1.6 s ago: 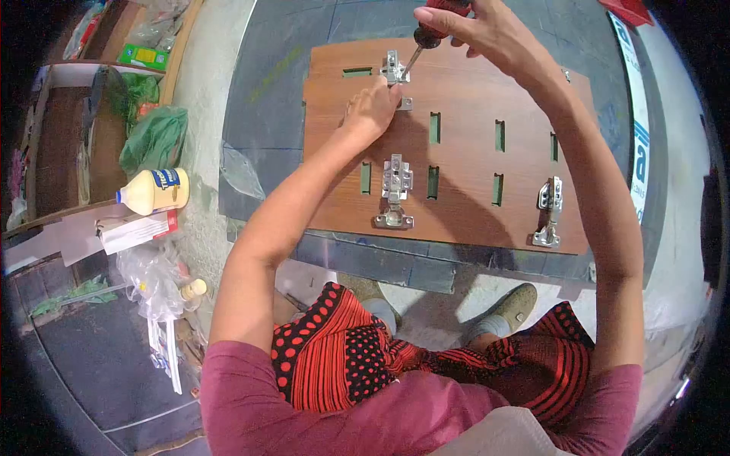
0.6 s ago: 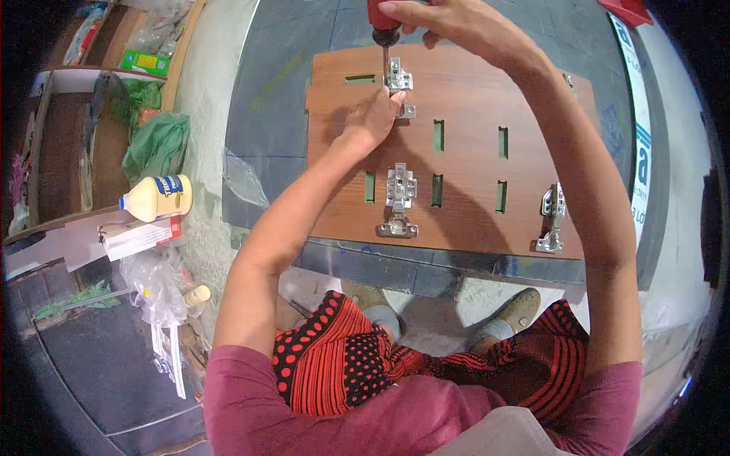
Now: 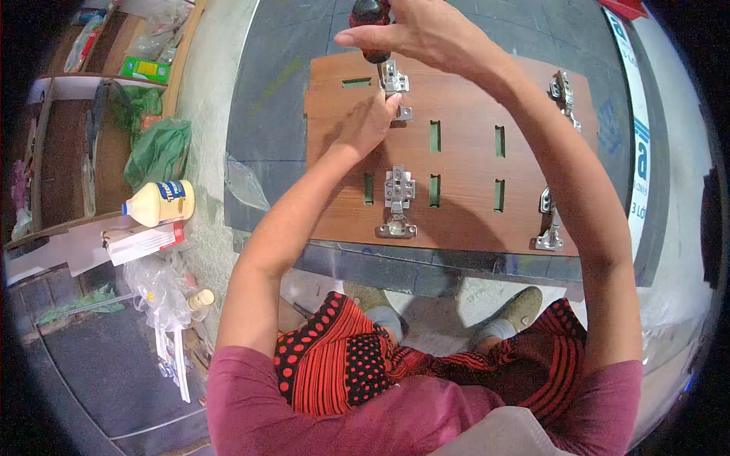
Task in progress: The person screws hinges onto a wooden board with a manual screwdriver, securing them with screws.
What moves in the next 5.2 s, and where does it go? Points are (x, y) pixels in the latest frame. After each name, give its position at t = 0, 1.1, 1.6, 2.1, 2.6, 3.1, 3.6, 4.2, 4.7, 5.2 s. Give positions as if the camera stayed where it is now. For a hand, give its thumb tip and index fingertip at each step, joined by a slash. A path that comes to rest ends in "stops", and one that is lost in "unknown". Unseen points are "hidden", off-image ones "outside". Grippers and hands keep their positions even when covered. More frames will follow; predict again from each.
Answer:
red and black handled screwdriver: (373, 32) (391, 29) (414, 32) (406, 30) (422, 31) (382, 33) (371, 32) (622, 63) (674, 150) (653, 128)
left hand: (400, 94)/(387, 102) (398, 98)/(383, 104) (398, 98)/(384, 102) (400, 96)/(382, 106) (400, 95)/(382, 105) (397, 97)/(383, 103) (397, 96)/(384, 102) (401, 101)/(376, 104) (574, 115)/(562, 71) (568, 125)/(562, 88)
right hand: (350, 40)/(375, 4) (380, 18)/(397, 10) (405, 16)/(425, 8) (406, 25)/(416, 1) (414, 23)/(431, 10) (369, 44)/(384, 16) (362, 43)/(369, 23) (648, 49)/(634, 43) (673, 148)/(677, 141) (646, 128)/(651, 115)

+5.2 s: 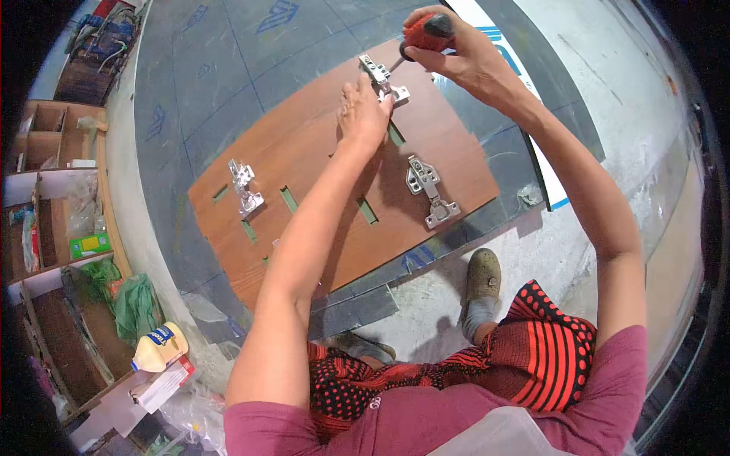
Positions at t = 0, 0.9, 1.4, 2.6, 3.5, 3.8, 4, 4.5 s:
red and black handled screwdriver: (422, 39) (392, 25) (383, 23) (369, 24) (384, 27) (378, 21) (363, 31) (349, 32)
left hand: (390, 101)/(362, 74) (393, 109)/(381, 81) stops
right hand: (408, 51)/(413, 29) (380, 7)/outside outside (355, 32)/(369, 19) (375, 13)/outside outside (350, 14)/outside (329, 17)/outside

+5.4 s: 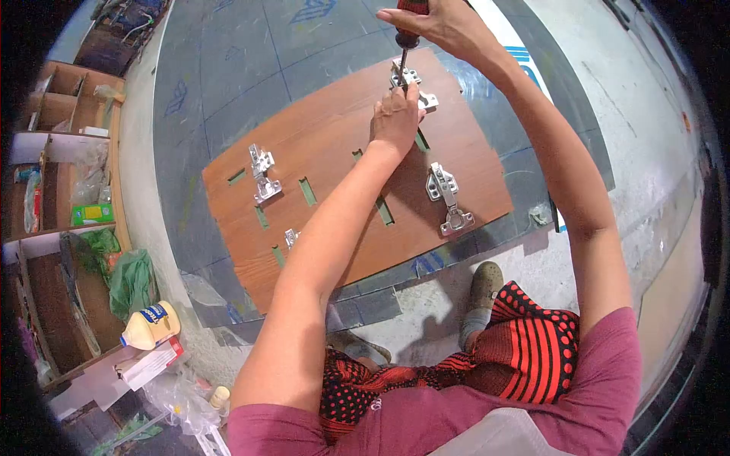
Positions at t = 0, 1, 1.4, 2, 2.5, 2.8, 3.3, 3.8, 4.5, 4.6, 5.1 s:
red and black handled screwdriver: (408, 34) (530, 133) (515, 157) (504, 155) (492, 154) (489, 162) (494, 146) (482, 162) (465, 169) (460, 170) (452, 172)
left hand: (421, 111)/(412, 84) (424, 113)/(414, 87) (447, 230)/(458, 194) (443, 241)/(448, 199) stops
right hand: (383, 13)/(411, 7) (529, 119)/(525, 110) (498, 160)/(503, 144) (485, 159)/(491, 145) (491, 169)/(496, 121) (492, 171)/(489, 127) (500, 156)/(495, 109) (502, 170)/(484, 136) (474, 166)/(472, 136) (464, 168)/(464, 141) (466, 181)/(458, 140)

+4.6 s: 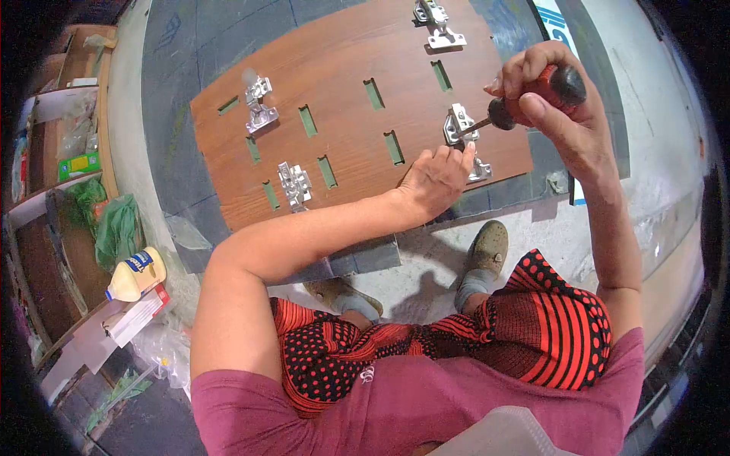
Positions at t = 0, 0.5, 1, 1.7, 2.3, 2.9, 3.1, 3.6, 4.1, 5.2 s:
red and black handled screwdriver: (516, 105) (508, 104) (517, 104) (533, 116) (514, 114) (521, 92) (514, 109) (513, 110) (501, 134) (504, 124)
right hand: (523, 102)/(523, 73) (526, 118)/(517, 70) (551, 123)/(521, 47) (593, 99)/(547, 73) (578, 103)/(531, 82) (528, 88)/(520, 54) (551, 131)/(519, 71) (504, 150)/(488, 67) (520, 189)/(479, 93) (493, 156)/(486, 79)

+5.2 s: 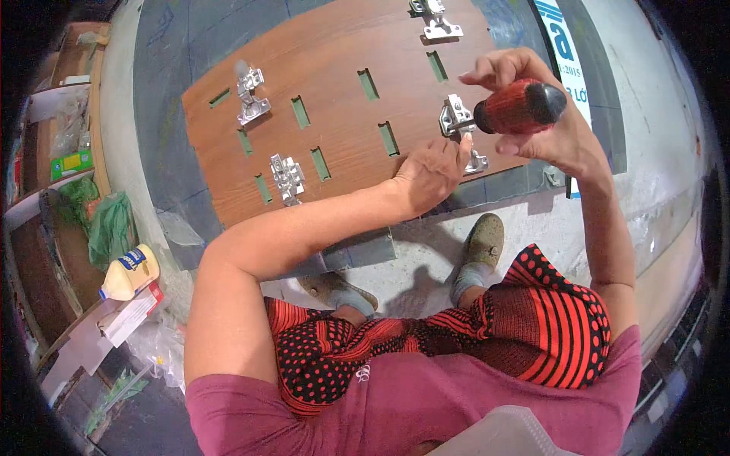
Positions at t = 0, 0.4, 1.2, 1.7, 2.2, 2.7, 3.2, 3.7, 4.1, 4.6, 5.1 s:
red and black handled screwdriver: (504, 112) (544, 82) (538, 86) (541, 81) (545, 100) (548, 99) (533, 113) (546, 100) (540, 80) (544, 74) (533, 70)
right hand: (493, 145)/(486, 67) (549, 79)/(541, 48) (555, 83)/(545, 28) (590, 97)/(547, 35) (571, 119)/(530, 55) (586, 126)/(551, 68) (546, 150)/(533, 74) (538, 129)/(532, 81) (528, 89)/(525, 56) (541, 62)/(539, 47) (529, 79)/(518, 35)

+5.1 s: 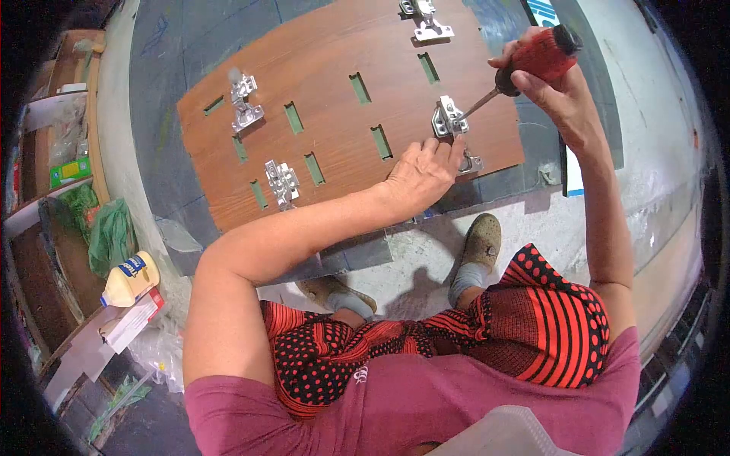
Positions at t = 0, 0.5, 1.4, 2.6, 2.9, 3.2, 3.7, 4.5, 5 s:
red and black handled screwdriver: (522, 68) (525, 79) (523, 75) (528, 72) (521, 71) (516, 76) (522, 88) (502, 81) (491, 72)
right hand: (518, 79)/(507, 34) (511, 105)/(502, 52) (503, 102)/(500, 58) (500, 95)/(500, 72) (493, 93)/(489, 72) (496, 103)/(490, 78) (496, 106)/(493, 82) (475, 102)/(474, 77) (468, 101)/(471, 78)

